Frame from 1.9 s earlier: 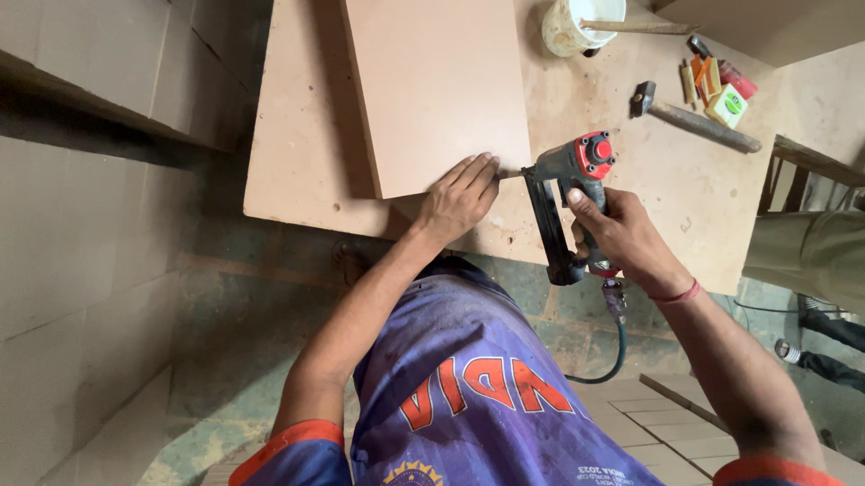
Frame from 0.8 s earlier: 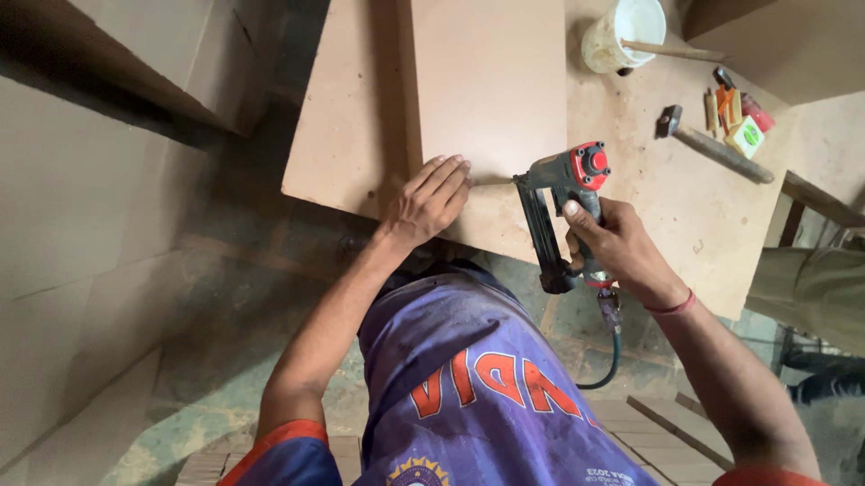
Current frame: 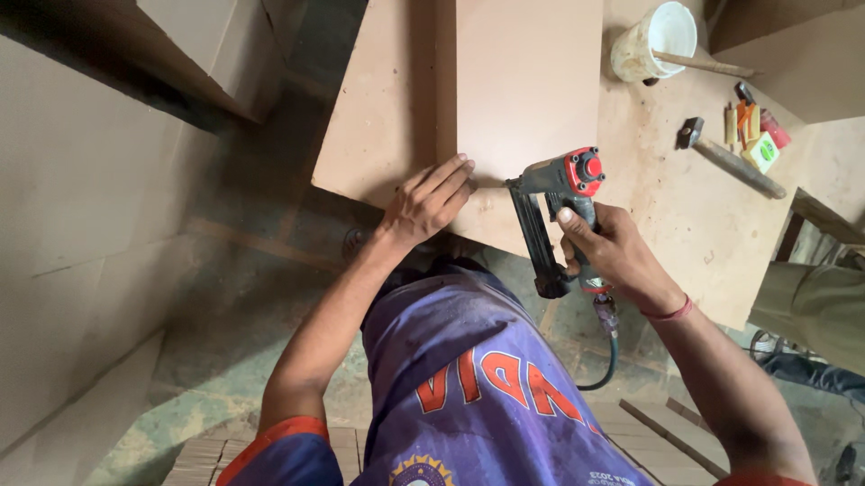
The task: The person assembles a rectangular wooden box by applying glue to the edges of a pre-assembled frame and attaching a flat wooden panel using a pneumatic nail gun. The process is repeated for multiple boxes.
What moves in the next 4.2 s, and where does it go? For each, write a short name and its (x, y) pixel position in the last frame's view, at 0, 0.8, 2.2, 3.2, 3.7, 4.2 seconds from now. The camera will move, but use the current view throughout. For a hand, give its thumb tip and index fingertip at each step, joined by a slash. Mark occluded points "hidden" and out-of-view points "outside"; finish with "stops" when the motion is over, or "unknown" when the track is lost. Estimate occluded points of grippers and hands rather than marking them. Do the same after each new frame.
closed wooden box: (524, 81) (530, 82) (526, 70) (522, 108) (467, 17) hidden
grey and red pneumatic nail gun: (562, 211) (539, 216) (668, 186) (717, 153) stops
left hand: (463, 189)/(467, 182) (470, 208)/(469, 179) (452, 191)/(440, 177) (417, 188)/(414, 162) (360, 167)/(332, 152) unknown
right hand: (560, 211)/(566, 238) (537, 219)/(544, 241) (644, 196)/(671, 210) (564, 246)/(566, 230) (613, 208)/(613, 201) unknown

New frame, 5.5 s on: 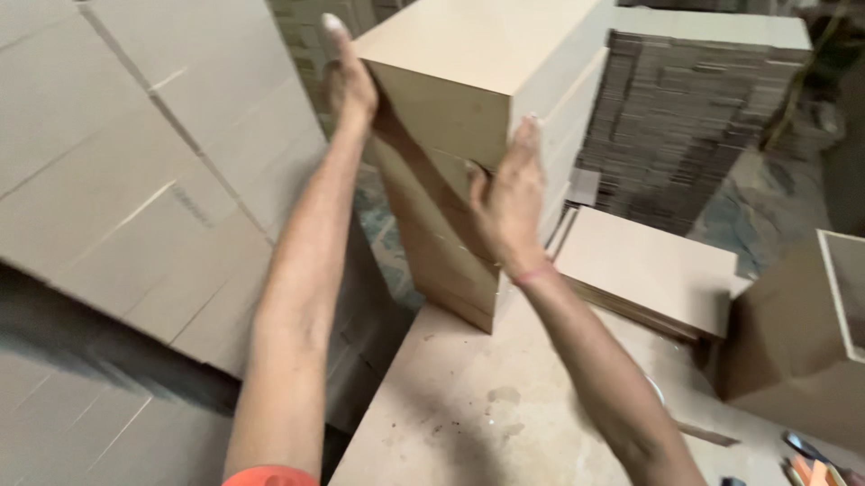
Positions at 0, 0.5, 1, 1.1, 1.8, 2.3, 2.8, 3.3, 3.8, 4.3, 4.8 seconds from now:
closed wooden box: (480, 65) (483, 169) (483, 169) (483, 169) hidden hidden hidden hidden hidden hidden hidden
wooden glue stick: (703, 433) (703, 433) (703, 433) (703, 433) (646, 404) (660, 426) outside (673, 409) (645, 437) outside outside
left hand: (335, 28)/(366, 51) (251, 37)/(222, 21) (274, 209)/(232, 202) (310, 288)/(266, 278) outside outside/(388, 467) outside/(407, 467) outside/(409, 461) outside/(392, 462) outside/(374, 458) outside/(418, 469)

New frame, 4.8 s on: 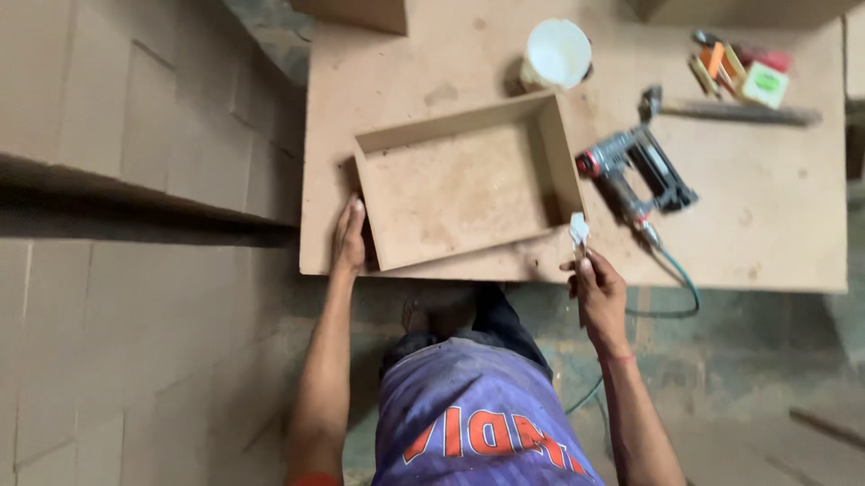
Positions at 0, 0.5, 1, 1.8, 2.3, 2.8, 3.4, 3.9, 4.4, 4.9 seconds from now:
wooden glue stick: (581, 248) (538, 252) (481, 258) (459, 274) (566, 286) (506, 303) (509, 284) (547, 298) (565, 213) (501, 244)
open rectangular wooden frame: (469, 180) (466, 170) (465, 171) (465, 171) (447, 192) (465, 175) (457, 173) (414, 187) (447, 176) (439, 186)
left hand: (358, 207)/(357, 193) (363, 211)/(359, 200) (365, 213)/(359, 200) (373, 241)/(384, 199) (481, 293)/(466, 290) (393, 237)/(402, 218) (392, 229)/(405, 203) (438, 255)/(421, 245) (434, 239)/(437, 222) (352, 277)/(362, 234)
right hand: (583, 260)/(578, 246) (562, 264)/(556, 246) (497, 283)/(488, 255) (464, 289)/(461, 266) (565, 295)/(556, 279) (521, 317)/(517, 292) (504, 314)/(501, 287) (540, 305)/(548, 286) (559, 232)/(564, 214) (504, 274)/(501, 247)

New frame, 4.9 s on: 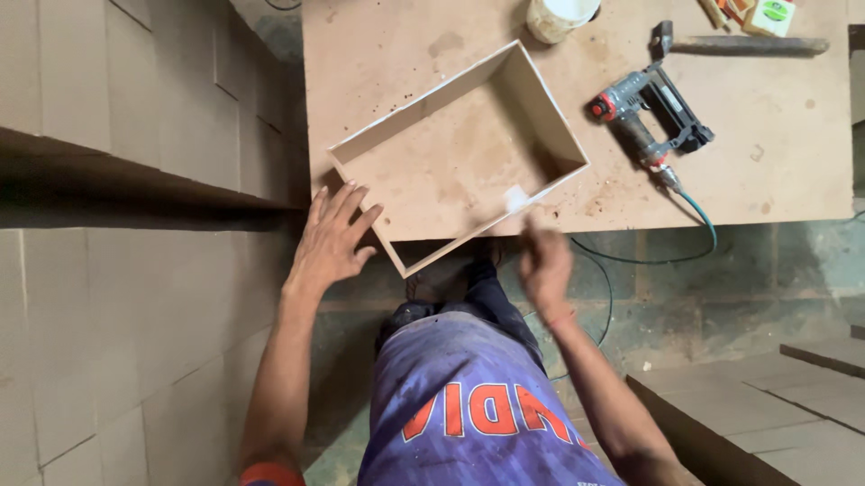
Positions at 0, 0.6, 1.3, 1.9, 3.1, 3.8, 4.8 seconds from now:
wooden glue stick: (527, 217) (438, 288) (578, 237) (504, 263) (669, 197) outside outside
open rectangular wooden frame: (459, 155) (457, 159) (482, 134) (490, 128) (488, 140) (458, 109) (461, 169)
left hand: (366, 252)/(377, 207) (379, 253)/(365, 222) (453, 232)/(470, 215) (402, 226)/(413, 197) (530, 250)/(547, 228) (424, 189)/(414, 151) (490, 251)/(493, 225)
right hand: (525, 248)/(524, 221) (461, 319)/(441, 290) (572, 253)/(585, 232) (510, 291)/(509, 256) (670, 200)/(681, 188) outside outside

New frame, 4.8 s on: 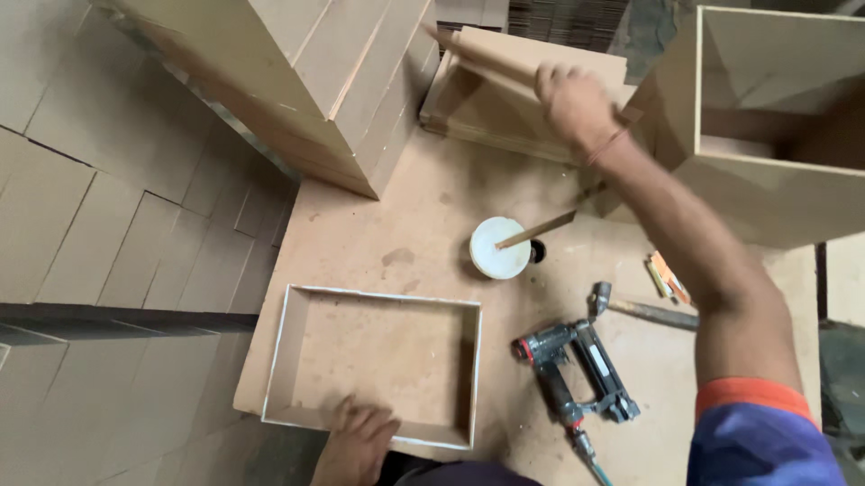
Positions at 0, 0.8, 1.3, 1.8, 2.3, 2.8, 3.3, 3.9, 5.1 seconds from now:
grey and red pneumatic nail gun: (574, 374) (574, 374) (574, 374) (574, 374) (574, 374) (574, 374) (574, 374) (574, 374) (545, 464)
flat wooden panel: (520, 74) (351, 395) (343, 364) (358, 362) (356, 358) (361, 355) (363, 349) (364, 350) (375, 347)
left hand: (382, 449)/(392, 422) (260, 415)/(252, 374) (282, 384)/(253, 342) (294, 385)/(276, 343) (277, 415)/(265, 386) (279, 412)/(266, 385) (274, 405)/(267, 387) (268, 405)/(267, 388) (287, 405)/(284, 386)
right hand: (556, 98)/(555, 85) (476, 401)/(514, 367) (432, 426)/(462, 369) (441, 415)/(474, 369) (461, 444)/(467, 432) (476, 434)/(474, 422) (481, 434)/(476, 419) (471, 433)/(471, 425) (538, 463)/outside

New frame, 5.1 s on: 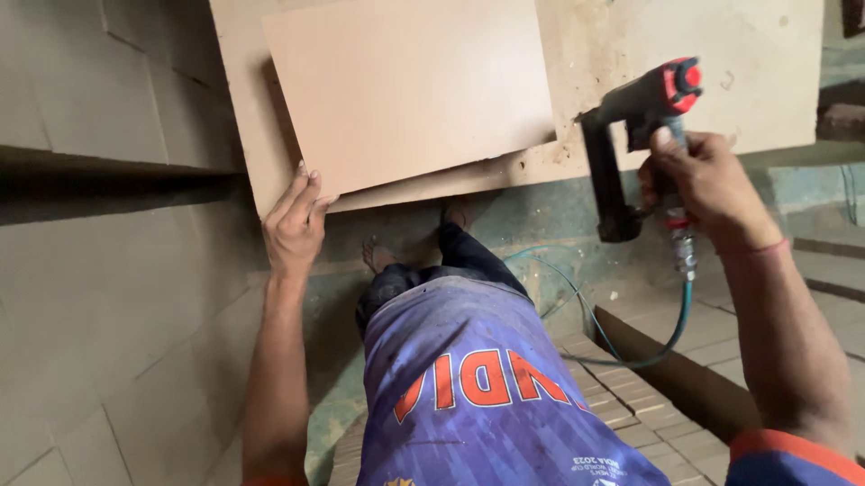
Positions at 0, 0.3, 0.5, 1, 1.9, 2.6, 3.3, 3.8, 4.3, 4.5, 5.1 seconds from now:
grey and red pneumatic nail gun: (643, 142) (613, 166) (610, 167) (609, 170) (556, 182) (500, 195) (433, 202) (376, 212) (361, 208) (343, 210) (334, 208)
flat wooden panel: (414, 84) (427, 84) (428, 85) (426, 84) (419, 80) (410, 80) (394, 81) (379, 82) (384, 76) (387, 75) (379, 72)
left hand: (326, 195)/(314, 173) (341, 192)/(330, 169) (342, 195)/(331, 171) (339, 198)/(330, 172) (339, 194)/(327, 168) (335, 195)/(318, 171) (332, 191)/(314, 169) (322, 188)/(311, 166) (322, 203)/(319, 163) (322, 213)/(324, 161) (319, 212)/(319, 158)
right hand: (655, 129)/(649, 169) (622, 156)/(616, 184) (615, 158)/(616, 189) (611, 163)/(610, 190) (563, 180)/(566, 200) (515, 192)/(521, 214) (454, 200)/(473, 222) (400, 208)/(422, 225) (391, 206)/(410, 222) (372, 210)/(395, 225) (366, 205)/(386, 220)

